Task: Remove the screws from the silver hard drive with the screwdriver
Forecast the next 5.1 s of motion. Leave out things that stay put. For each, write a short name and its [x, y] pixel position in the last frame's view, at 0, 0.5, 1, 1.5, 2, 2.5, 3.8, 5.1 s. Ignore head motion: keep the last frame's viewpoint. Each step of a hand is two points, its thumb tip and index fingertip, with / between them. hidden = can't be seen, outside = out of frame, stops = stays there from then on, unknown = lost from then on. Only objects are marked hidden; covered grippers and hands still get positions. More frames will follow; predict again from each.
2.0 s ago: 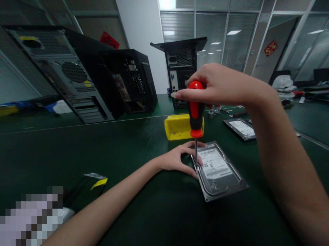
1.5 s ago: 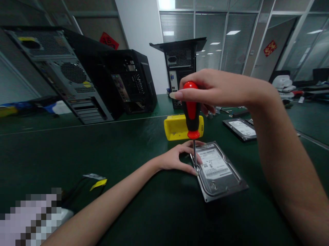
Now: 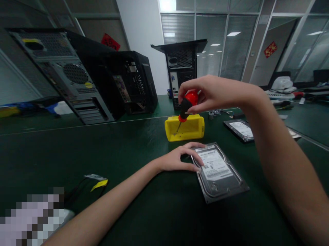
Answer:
red and black screwdriver: [185, 112] [182, 119] [185, 113] [232, 105] [249, 100] [263, 170] [244, 126] [250, 128]
silver hard drive: [218, 172] [218, 172] [217, 172] [216, 173] [219, 170] [219, 172] [200, 177] [201, 181]
left hand: [199, 172]/[204, 166] [199, 169]/[204, 167] [198, 172]/[204, 167] [197, 170]/[203, 168] [200, 155]/[206, 139] [201, 156]/[206, 139] [207, 158]/[209, 148] [210, 160]/[206, 160]
right hand: [191, 116]/[181, 105] [189, 120]/[179, 117] [193, 115]/[181, 108] [231, 81]/[221, 70] [231, 75]/[221, 81] [248, 140]/[239, 142] [262, 113]/[268, 105] [268, 119]/[285, 95]

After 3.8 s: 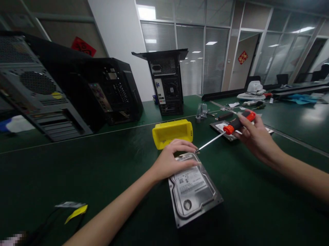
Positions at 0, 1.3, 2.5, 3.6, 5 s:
red and black screwdriver: [228, 130] [232, 132] [232, 132] [237, 133] [237, 134]
left hand: [198, 165]/[199, 155] [201, 166]/[197, 167] [200, 168]/[198, 169] stops
right hand: [241, 118]/[244, 110] [245, 123]/[256, 102] [241, 127]/[255, 102] [244, 129]/[262, 98] [243, 132]/[260, 101]

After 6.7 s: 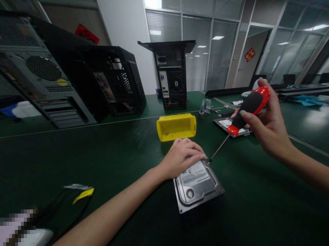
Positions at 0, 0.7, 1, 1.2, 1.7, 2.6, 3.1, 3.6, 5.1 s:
red and black screwdriver: [239, 123] [238, 124] [238, 124] [238, 125] [239, 127] [231, 124] [208, 121] [204, 124] [195, 124]
right hand: [240, 119]/[260, 81] [240, 122]/[261, 81] [240, 121]/[260, 82] [239, 124]/[261, 82] [239, 129]/[268, 81] [229, 129]/[257, 80] [204, 122]/[212, 78] [200, 126]/[204, 83] [182, 125]/[174, 97]

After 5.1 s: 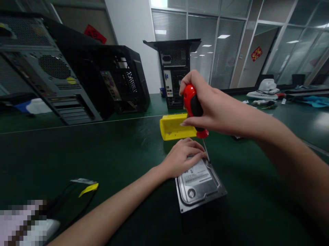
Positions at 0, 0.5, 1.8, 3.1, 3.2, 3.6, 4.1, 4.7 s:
red and black screwdriver: [199, 123] [226, 117] [223, 118] [218, 118] [218, 118] [226, 119] [224, 118] [221, 118]
silver hard drive: [198, 179] [202, 177] stops
left hand: [206, 155]/[209, 159] [212, 160]/[216, 159] [221, 161]/[221, 162] [222, 175]/[222, 165] [221, 174]/[221, 166] [225, 174]/[223, 165] [224, 175]/[222, 166] [223, 174]/[220, 166]
right hand: [186, 123]/[178, 95] [222, 96]/[216, 98] [223, 102]/[208, 101] [209, 96]/[203, 102] [211, 96]/[201, 99] [217, 104]/[214, 106] [213, 84]/[220, 103] [210, 85]/[205, 100]

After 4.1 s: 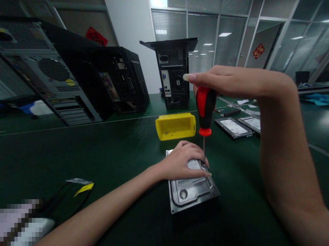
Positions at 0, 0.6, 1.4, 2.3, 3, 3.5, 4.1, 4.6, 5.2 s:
right hand: [190, 87]/[203, 106] [186, 88]/[188, 102] [191, 100]/[191, 107] [188, 102]/[197, 107] [201, 95]/[197, 108] [198, 97]/[195, 108] [198, 103]/[202, 108] [198, 100]/[207, 108] [193, 99]/[208, 106]

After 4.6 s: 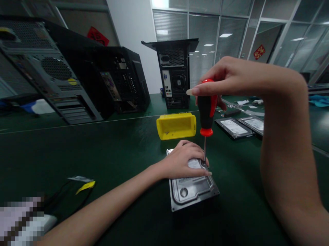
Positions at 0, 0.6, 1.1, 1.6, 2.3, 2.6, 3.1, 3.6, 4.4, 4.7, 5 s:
right hand: [199, 99]/[208, 107] [195, 98]/[209, 106] [194, 101]/[204, 107] [206, 102]/[195, 103] [206, 105]/[200, 101] [209, 106]/[189, 93] [206, 113]/[183, 97] [214, 114]/[197, 96] [205, 108]/[193, 103] [204, 106]/[195, 106] [197, 106]/[190, 104]

